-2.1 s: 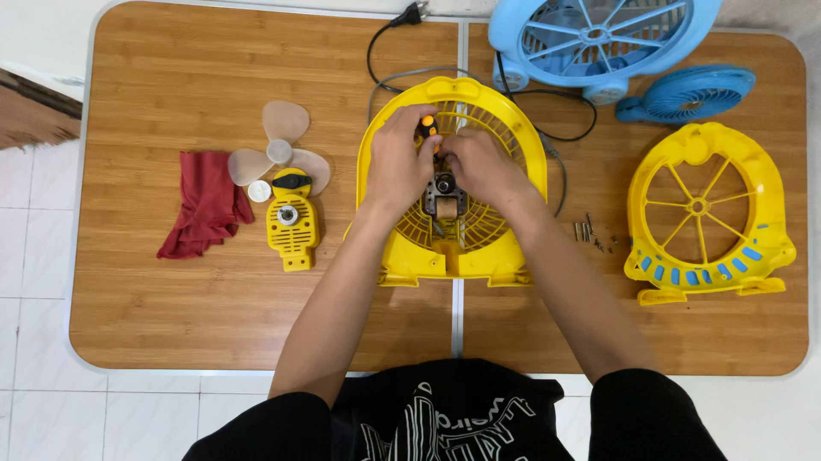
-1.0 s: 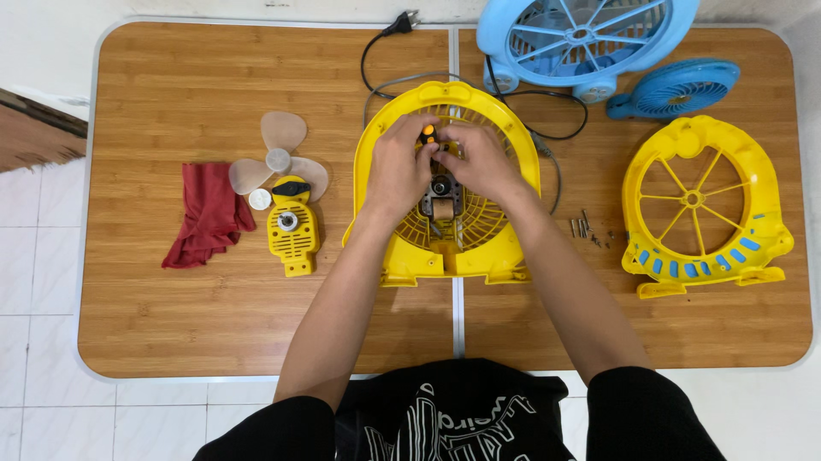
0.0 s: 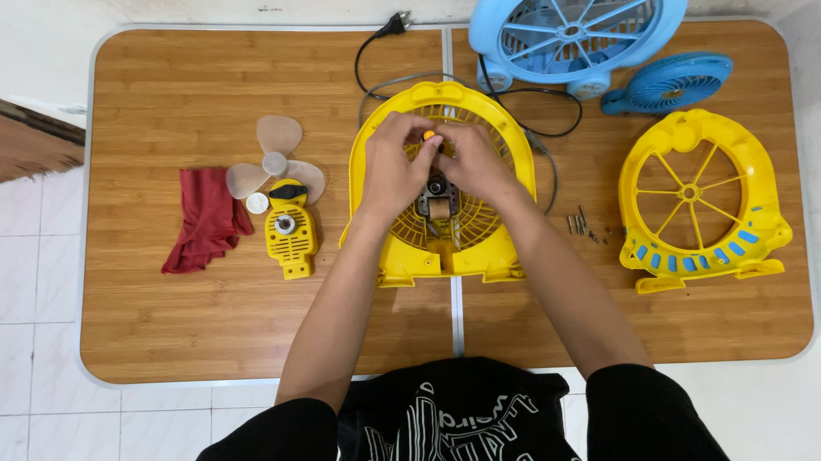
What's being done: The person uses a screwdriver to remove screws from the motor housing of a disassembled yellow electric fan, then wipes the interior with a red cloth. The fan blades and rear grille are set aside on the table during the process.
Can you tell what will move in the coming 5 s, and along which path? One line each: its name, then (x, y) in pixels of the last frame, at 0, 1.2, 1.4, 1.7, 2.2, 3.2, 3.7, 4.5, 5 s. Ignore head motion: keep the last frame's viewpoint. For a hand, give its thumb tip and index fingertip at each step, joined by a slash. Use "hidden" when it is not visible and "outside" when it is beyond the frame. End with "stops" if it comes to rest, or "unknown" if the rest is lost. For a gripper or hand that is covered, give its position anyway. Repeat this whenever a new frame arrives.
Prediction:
orange and black screwdriver: (430, 141) (430, 142) (430, 142) (426, 142) (430, 145) (448, 125) stops
left hand: (438, 140)/(428, 126) (433, 144)/(433, 130) (431, 144)/(433, 129) (431, 143)/(434, 128) (432, 146)/(434, 132) (445, 133)/(452, 115) stops
right hand: (431, 155)/(421, 131) (430, 159)/(424, 140) (430, 160)/(423, 139) (427, 160)/(417, 136) (434, 160)/(424, 140) (446, 143)/(444, 128) (449, 139)/(443, 122) stops

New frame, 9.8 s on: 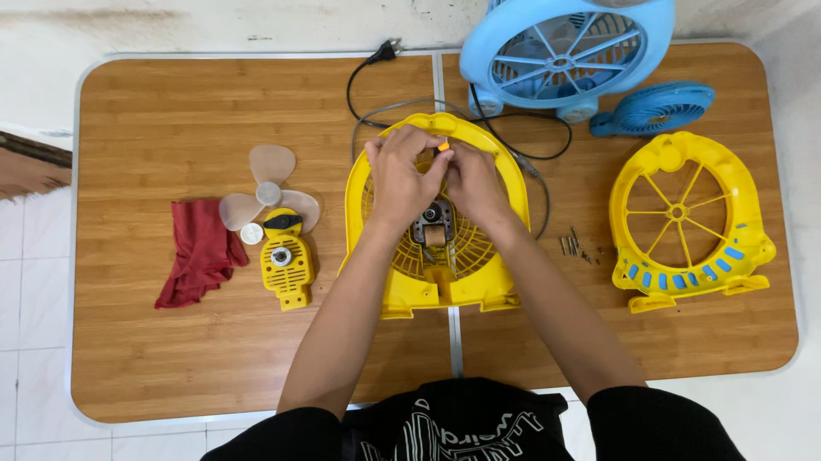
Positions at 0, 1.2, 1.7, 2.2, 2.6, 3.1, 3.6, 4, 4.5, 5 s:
orange and black screwdriver: (444, 150) (511, 155) (552, 220) (538, 219) (548, 228) stops
red cloth: (201, 251) (201, 251) (201, 251) (201, 251) (201, 251) (201, 251) (201, 251) (181, 233) (157, 243) (293, 191)
left hand: (449, 155)/(442, 146) (488, 186)/(481, 159) (535, 241)/(541, 217) (531, 240)/(536, 219) (517, 235)/(521, 214) (348, 234)/(340, 207) (203, 239)/(180, 223) (208, 241)/(180, 228) (155, 245)/(140, 247) (293, 204)/(270, 189)
right hand: (450, 161)/(443, 150) (503, 180)/(512, 173) (542, 234)/(556, 242) (539, 234)/(546, 232) (558, 197)/(572, 188) (353, 195)/(352, 186) (233, 220)/(233, 210) (235, 220)/(236, 209) (241, 207)/(240, 197) (407, 179)/(403, 168)

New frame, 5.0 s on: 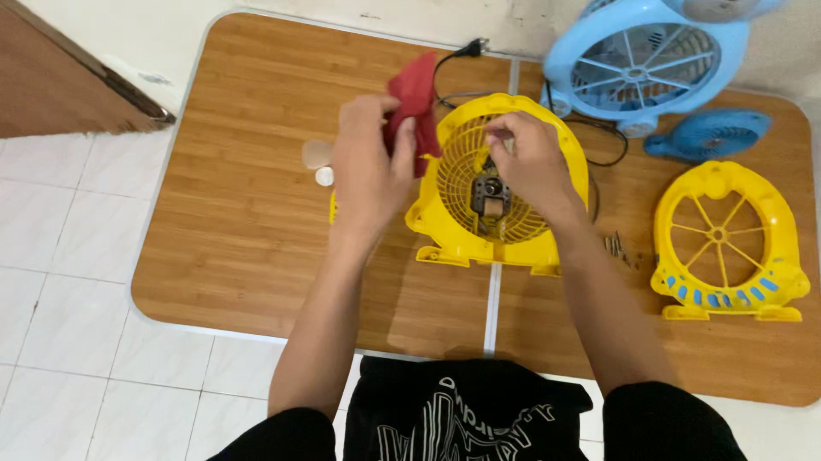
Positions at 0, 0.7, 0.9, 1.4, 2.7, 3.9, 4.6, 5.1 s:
red cloth: (412, 110) (495, 159) (486, 162) (494, 181) (490, 148) (496, 145) (500, 145) (507, 161)
left hand: (406, 126)/(394, 104) (494, 168)/(499, 165) (491, 185)/(490, 172) (494, 182)/(496, 174) (490, 164)/(492, 156) (497, 142)/(502, 133) (501, 145)/(505, 131) (520, 169)/(527, 164)
right hand: (491, 139)/(489, 129) (516, 201)/(521, 178) (517, 202)/(522, 177) (515, 207)/(523, 171) (523, 187)/(523, 169) (526, 189)/(522, 172) (538, 175)/(534, 154) (560, 180)/(556, 151)

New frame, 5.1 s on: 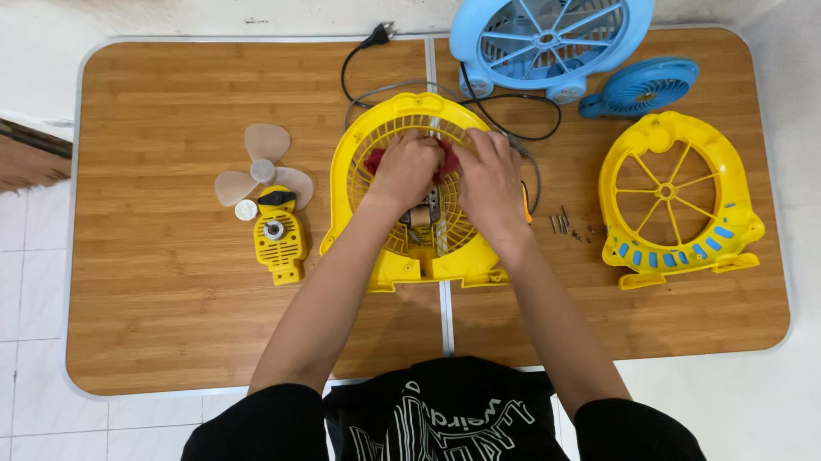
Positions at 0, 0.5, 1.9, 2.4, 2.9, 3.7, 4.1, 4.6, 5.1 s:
red cloth: (426, 158) (412, 145) (398, 218) (421, 181) (421, 176) (416, 202) (427, 197) (430, 225) (411, 203)
left hand: (431, 171)/(436, 164) (403, 142)/(405, 133) (400, 204)/(393, 193) (426, 192)/(429, 186) (410, 180)/(415, 174) (402, 218)/(403, 212) (426, 213)/(430, 209) (418, 236)/(430, 232) (431, 205)/(440, 200)
right hand: (468, 177)/(456, 148) (431, 189)/(429, 163) (421, 225)/(418, 182) (456, 201)/(452, 194) (449, 205)/(444, 181) (428, 225)/(431, 187) (443, 220)/(441, 192) (459, 207)/(435, 183) (451, 194)/(436, 174)

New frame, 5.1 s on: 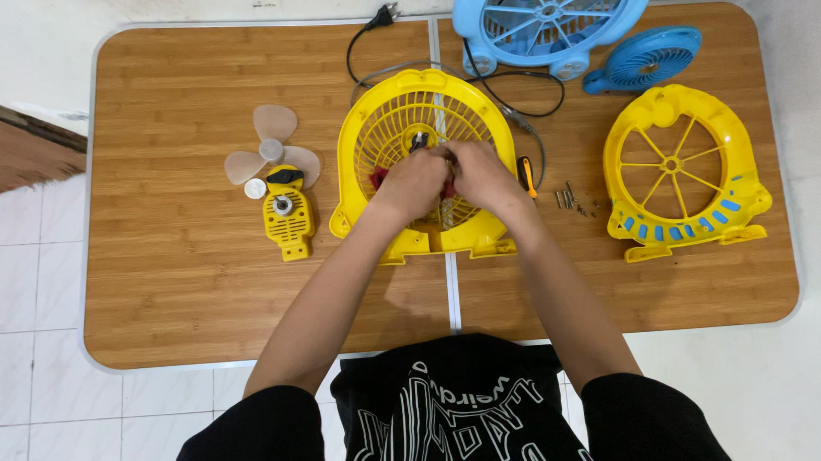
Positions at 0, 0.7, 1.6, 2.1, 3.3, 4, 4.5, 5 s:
red cloth: (414, 183) (406, 153) (409, 135) (403, 178) (457, 92) (482, 127) (488, 199) (490, 148)
left hand: (434, 185)/(443, 180) (400, 179)/(398, 167) (399, 152)/(394, 139) (396, 163)/(393, 145) (458, 110)/(469, 97) (498, 151)/(506, 147) (492, 234)/(500, 235) (497, 163)/(501, 160)
right hand: (454, 173)/(439, 153) (423, 206)/(421, 154) (422, 205)/(421, 155) (423, 204)/(423, 153) (504, 122)/(499, 108) (515, 154)/(501, 143) (522, 156)/(506, 147) (516, 143)/(494, 146)

